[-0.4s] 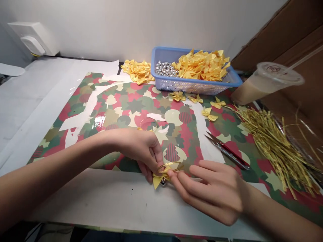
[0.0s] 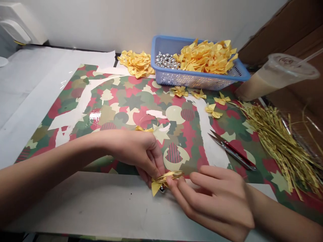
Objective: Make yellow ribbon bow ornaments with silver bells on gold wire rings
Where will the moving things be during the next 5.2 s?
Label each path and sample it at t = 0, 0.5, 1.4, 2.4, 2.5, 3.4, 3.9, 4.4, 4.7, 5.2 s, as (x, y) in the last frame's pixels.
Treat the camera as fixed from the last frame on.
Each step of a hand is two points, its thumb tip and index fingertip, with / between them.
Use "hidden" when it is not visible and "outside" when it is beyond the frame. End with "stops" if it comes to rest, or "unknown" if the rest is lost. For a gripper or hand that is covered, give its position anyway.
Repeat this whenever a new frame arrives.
gold ring with yellow bow and silver bell: (163, 181) (164, 183) (165, 190) (166, 195) (166, 195) (161, 184) (161, 175) (154, 193) (152, 196) (151, 202)
thin wire ring with yellow bow and silver bell: (145, 127) (145, 127) (145, 127) (145, 127) (145, 127) (145, 127) (145, 127) (145, 127) (144, 137) (144, 142)
left hand: (160, 178)/(166, 185) (165, 184)/(165, 183) (163, 186)/(164, 184) (165, 193)/(164, 186) (166, 193)/(163, 185) (157, 184)/(153, 171) (155, 178)/(149, 164) (146, 189)/(143, 179) (142, 191)/(142, 182) (144, 199)/(140, 188)
right hand: (176, 197)/(169, 184) (177, 208)/(168, 190) (182, 223)/(171, 201) (181, 222)/(174, 207) (181, 221)/(174, 207) (169, 179)/(165, 178) (163, 178)/(168, 169) (156, 136)/(155, 130) (153, 141)/(149, 143) (156, 134)/(139, 138)

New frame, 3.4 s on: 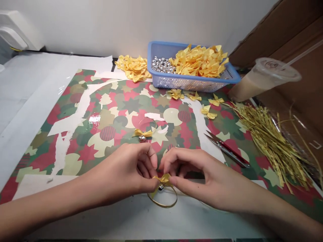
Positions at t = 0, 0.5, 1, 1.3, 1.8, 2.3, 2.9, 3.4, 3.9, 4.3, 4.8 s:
gold ring with yellow bow and silver bell: (162, 186) (161, 177) (156, 194) (153, 197) (153, 204) (152, 201) (153, 193) (152, 186) (152, 185) (153, 181) (150, 179)
thin wire ring with yellow bow and silver bell: (144, 133) (144, 133) (144, 133) (143, 140) (144, 145) (150, 143) (152, 139) stops
left hand: (158, 186)/(153, 173) (156, 180)/(150, 167) (147, 191)/(144, 181) (143, 193)/(143, 184) (146, 201)/(142, 190) (145, 198)/(138, 186) (146, 191)/(137, 174) (146, 187)/(136, 169) (150, 184)/(137, 168) (152, 180)/(138, 165) (152, 179)/(140, 164)
right hand: (169, 180)/(166, 179) (163, 180)/(168, 170) (155, 139)/(154, 132) (153, 144)/(149, 146) (155, 137)/(139, 141) (154, 142)/(151, 138) (156, 140)/(156, 137) (166, 137)/(170, 135) (157, 182)/(162, 180) (152, 172)/(164, 166) (151, 169)/(163, 163)

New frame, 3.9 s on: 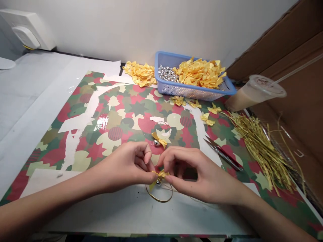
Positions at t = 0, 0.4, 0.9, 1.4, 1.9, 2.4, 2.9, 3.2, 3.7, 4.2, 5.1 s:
gold ring with yellow bow and silver bell: (159, 181) (160, 177) (159, 175) (159, 173) (160, 175) (161, 170) (160, 171) (161, 173) (160, 174) (161, 174) (164, 174)
left hand: (157, 181)/(145, 165) (159, 177)/(146, 163) (159, 176)/(148, 162) (159, 175)/(145, 156) (159, 177)/(146, 158) (157, 176)/(147, 158) (158, 178)/(147, 159) (157, 180)/(148, 159) (160, 176)/(153, 161) (159, 179)/(153, 162) (161, 164)/(160, 159)
right hand: (164, 178)/(168, 177) (161, 169)/(170, 165) (160, 165)/(169, 162) (170, 173)/(162, 173) (169, 174)/(166, 178) (173, 174)/(172, 170) (161, 174)/(165, 169) (157, 180)/(166, 171) (160, 174)/(167, 172) (158, 183)/(164, 174) (162, 186)/(170, 174)

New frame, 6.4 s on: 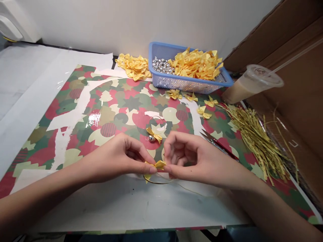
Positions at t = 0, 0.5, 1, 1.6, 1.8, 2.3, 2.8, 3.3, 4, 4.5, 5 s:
gold ring with yellow bow and silver bell: (156, 168) (157, 168) (151, 162) (150, 160) (149, 161) (147, 167) (146, 152) (144, 144) (148, 153) stops
sewing needle with yellow thread: hidden hidden (213, 165) (192, 161) (173, 149) (172, 142) (175, 150) outside (171, 151) (161, 153) (160, 152)
left hand: (160, 171)/(155, 171) (158, 171)/(154, 171) (158, 164)/(148, 163) (152, 163)/(143, 162) (150, 164)/(142, 163) (149, 173)/(143, 167) (149, 155)/(134, 156) (144, 149)/(126, 153) (149, 155)/(137, 159) stops
right hand: (163, 177)/(167, 160) (162, 166)/(174, 162) (239, 138)/(240, 142) (196, 162)/(197, 167) (174, 151)/(176, 154) (174, 138)/(178, 143) (178, 150)/(184, 155) (295, 89)/(310, 111) (182, 154)/(181, 160) (173, 154)/(170, 160) (171, 154)/(167, 157)

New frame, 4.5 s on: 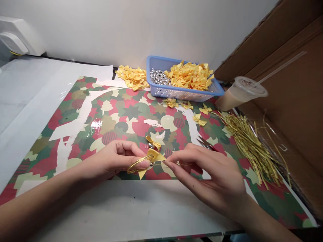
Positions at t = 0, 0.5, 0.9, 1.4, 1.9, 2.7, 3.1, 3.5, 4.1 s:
gold ring with yellow bow and silver bell: (149, 161) (149, 161) (148, 162) (147, 163) (146, 162) (146, 164) (146, 163) (146, 160) (146, 153)
sewing needle with yellow thread: (162, 161) (161, 161) (159, 161) (157, 161) (156, 161) (156, 162) (156, 162) (155, 160) (156, 163)
left hand: (152, 163)/(140, 167) (152, 164)/(139, 168) (151, 164)/(140, 167) (151, 165)/(140, 169) (150, 165)/(140, 169) (149, 166)/(136, 168) (150, 166)/(132, 170) (149, 163)/(134, 165) (151, 159)/(139, 161)
right hand: (173, 162)/(171, 168) (171, 162)/(168, 166) (168, 161)/(165, 166) (168, 159)/(161, 165) (165, 160)/(160, 165) (162, 161)/(159, 167) (162, 161)/(158, 167) (162, 161)/(159, 166) (158, 162)/(160, 165)

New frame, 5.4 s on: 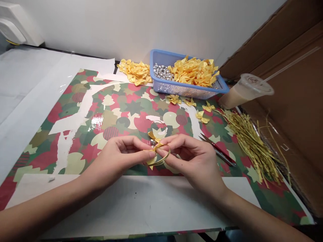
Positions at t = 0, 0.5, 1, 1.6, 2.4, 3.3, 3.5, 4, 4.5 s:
gold ring with yellow bow and silver bell: (156, 153) (151, 139) (152, 141) stops
sewing needle with yellow thread: (158, 149) (163, 144) stops
left hand: (159, 155)/(152, 157) (150, 141)/(148, 144) (153, 142)/(141, 151) (155, 143)/(142, 152) (154, 145)/(143, 154) (154, 144)/(143, 152) (155, 144)/(144, 151) stops
right hand: (160, 153)/(165, 155) (169, 146)/(167, 150) (171, 145)/(171, 149) (171, 144)/(170, 148) (171, 145)/(168, 149) (176, 143)/(170, 149) stops

